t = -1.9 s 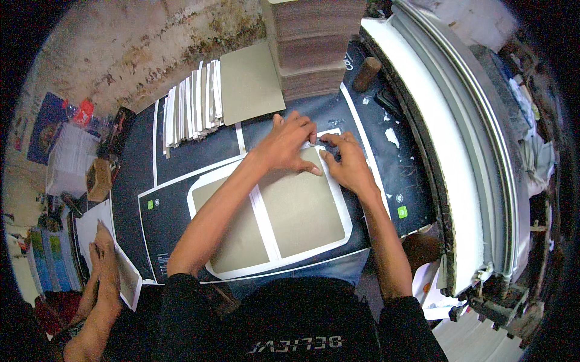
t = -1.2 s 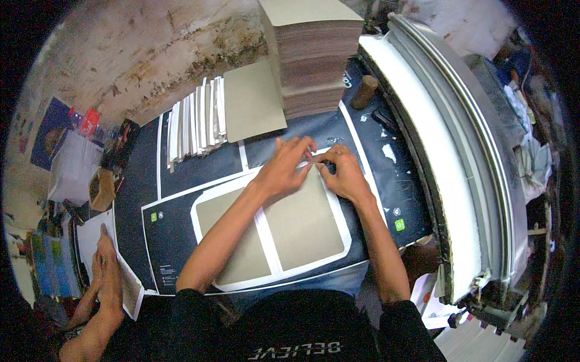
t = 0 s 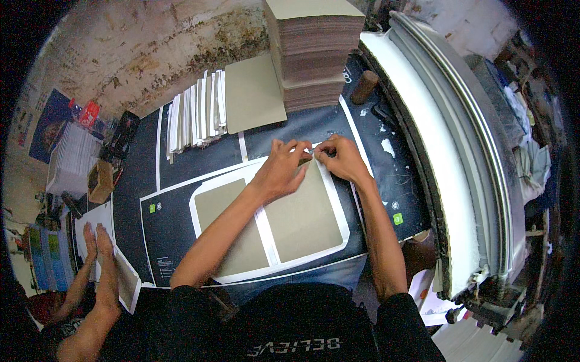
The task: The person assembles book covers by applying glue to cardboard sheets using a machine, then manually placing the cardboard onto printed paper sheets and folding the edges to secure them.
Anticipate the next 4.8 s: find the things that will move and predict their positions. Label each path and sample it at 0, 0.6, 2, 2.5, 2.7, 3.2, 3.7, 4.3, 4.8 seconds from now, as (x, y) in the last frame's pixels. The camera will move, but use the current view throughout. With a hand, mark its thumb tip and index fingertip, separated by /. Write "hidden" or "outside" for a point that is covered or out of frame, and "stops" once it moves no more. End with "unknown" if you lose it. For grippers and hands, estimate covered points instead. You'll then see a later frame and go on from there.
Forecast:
left hand: (306, 169)/(305, 145) (310, 162)/(310, 124) (311, 160)/(325, 127) (309, 161)/(318, 130) (308, 166)/(317, 138) (304, 192)/(302, 149) (290, 185)/(271, 154) (223, 208)/(197, 191) (223, 207)/(199, 190)
right hand: (317, 153)/(317, 150) (323, 157)/(322, 150) (324, 158)/(325, 155) (322, 158)/(324, 156) (323, 158)/(325, 158) (314, 176)/(327, 133) (315, 180)/(310, 146) (246, 213)/(241, 200) (246, 213)/(240, 199)

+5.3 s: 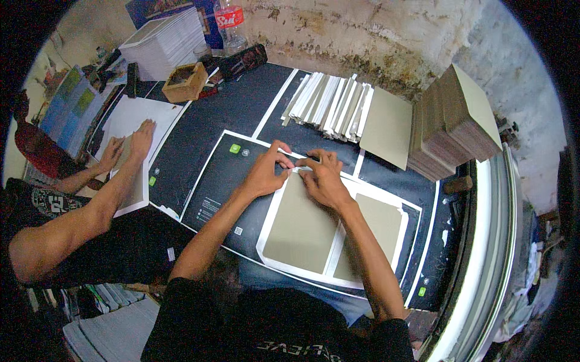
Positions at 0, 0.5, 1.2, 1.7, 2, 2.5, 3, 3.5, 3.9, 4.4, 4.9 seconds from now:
left hand: (290, 171)/(288, 152) (288, 172)/(286, 153) (288, 175)/(283, 143) (289, 172)/(284, 144) (289, 172)/(285, 150) (288, 176)/(281, 143) (287, 175)/(277, 144) (287, 173)/(273, 143) stops
right hand: (304, 176)/(301, 163) (304, 175)/(301, 166) (304, 176)/(298, 167) (302, 179)/(299, 171) (302, 179)/(298, 170) (308, 189)/(299, 176) (304, 175)/(296, 163) (301, 175)/(297, 168) (300, 174)/(298, 168) (304, 176)/(298, 168) (308, 192)/(300, 181)

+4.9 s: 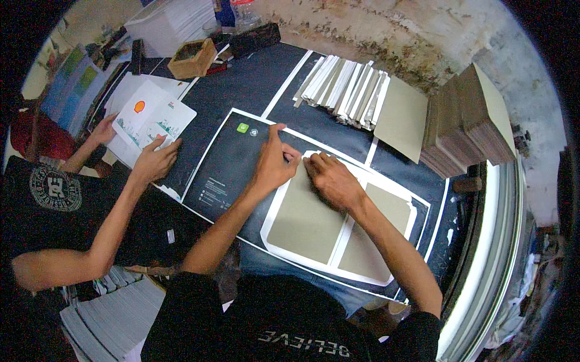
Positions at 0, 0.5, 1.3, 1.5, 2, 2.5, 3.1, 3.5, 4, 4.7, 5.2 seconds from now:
book cover (two cardboard panels on white paper): (347, 226) (345, 224) (349, 223) (349, 223) (347, 223) (348, 222) (340, 217) (338, 218) (337, 219) (340, 220) (345, 219)
left hand: (296, 156)/(283, 126) (310, 187)/(306, 150) (299, 187)/(284, 148) (301, 189)/(285, 149) (297, 191)/(300, 154) (345, 191)/(349, 156) (369, 203)/(372, 170) (388, 218)/(396, 187) (389, 219)/(399, 191) (371, 215)/(382, 182) (295, 187)/(311, 155)
right hand: (317, 177)/(309, 165) (326, 173)/(331, 134) (312, 182)/(309, 141) (313, 183)/(316, 142) (315, 178)/(320, 137) (349, 231)/(355, 215) (395, 213)/(427, 174) (395, 219)/(409, 195) (394, 212)/(405, 198) (394, 216)/(401, 191) (395, 216)/(402, 192)

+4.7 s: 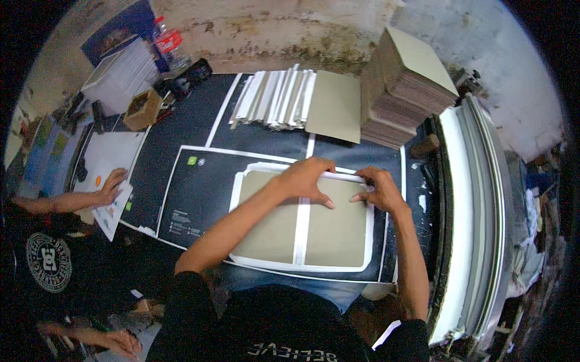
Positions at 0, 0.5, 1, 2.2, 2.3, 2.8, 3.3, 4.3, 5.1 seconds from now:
left hand: (329, 207)/(332, 173) (250, 201)/(258, 168) (250, 204)/(256, 166) (253, 225)/(253, 172) (253, 225)/(252, 172) (271, 218)/(269, 157) (302, 231)/(303, 180) (268, 218)/(255, 168) (266, 225)/(250, 167)
right hand: (357, 201)/(357, 175) (358, 201)/(359, 176) (359, 199)/(360, 175) (338, 212)/(357, 187) (338, 213)/(357, 187) (330, 214)/(347, 179) (307, 219)/(315, 179) (271, 210)/(276, 180) (259, 210)/(252, 184)

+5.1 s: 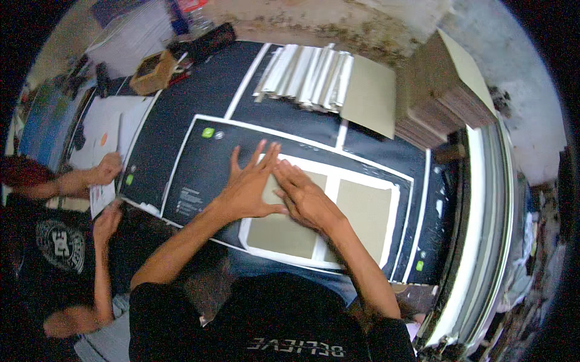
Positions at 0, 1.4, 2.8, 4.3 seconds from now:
left hand: (285, 211)/(274, 147) (318, 189)/(323, 158) (289, 194)/(287, 158) (347, 219)/(344, 186)
right hand: (280, 195)/(275, 165) (328, 192)/(356, 165) (351, 210)/(381, 182) (410, 222)/(420, 212)

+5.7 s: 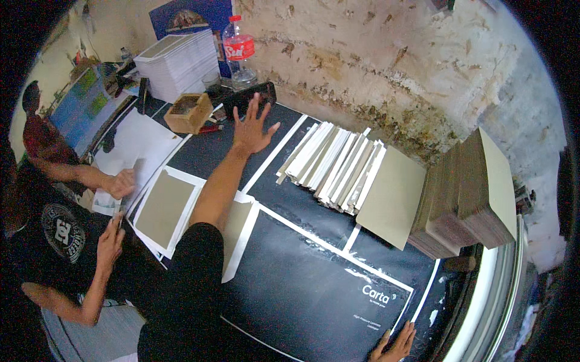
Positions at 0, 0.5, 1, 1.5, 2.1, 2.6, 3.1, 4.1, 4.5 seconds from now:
left hand: (275, 126)/(265, 103) (280, 128)/(270, 102) (278, 127)/(268, 101) (264, 138)/(261, 114) (310, 265)/(324, 246) (323, 291)/(331, 281) (335, 323)/(343, 315) (352, 326)/(364, 311) (352, 339)/(360, 326)
right hand: (388, 332)/(409, 321) (390, 332)/(410, 320) (388, 333)/(409, 321) (387, 330)/(414, 321) (380, 327)/(406, 321) stops

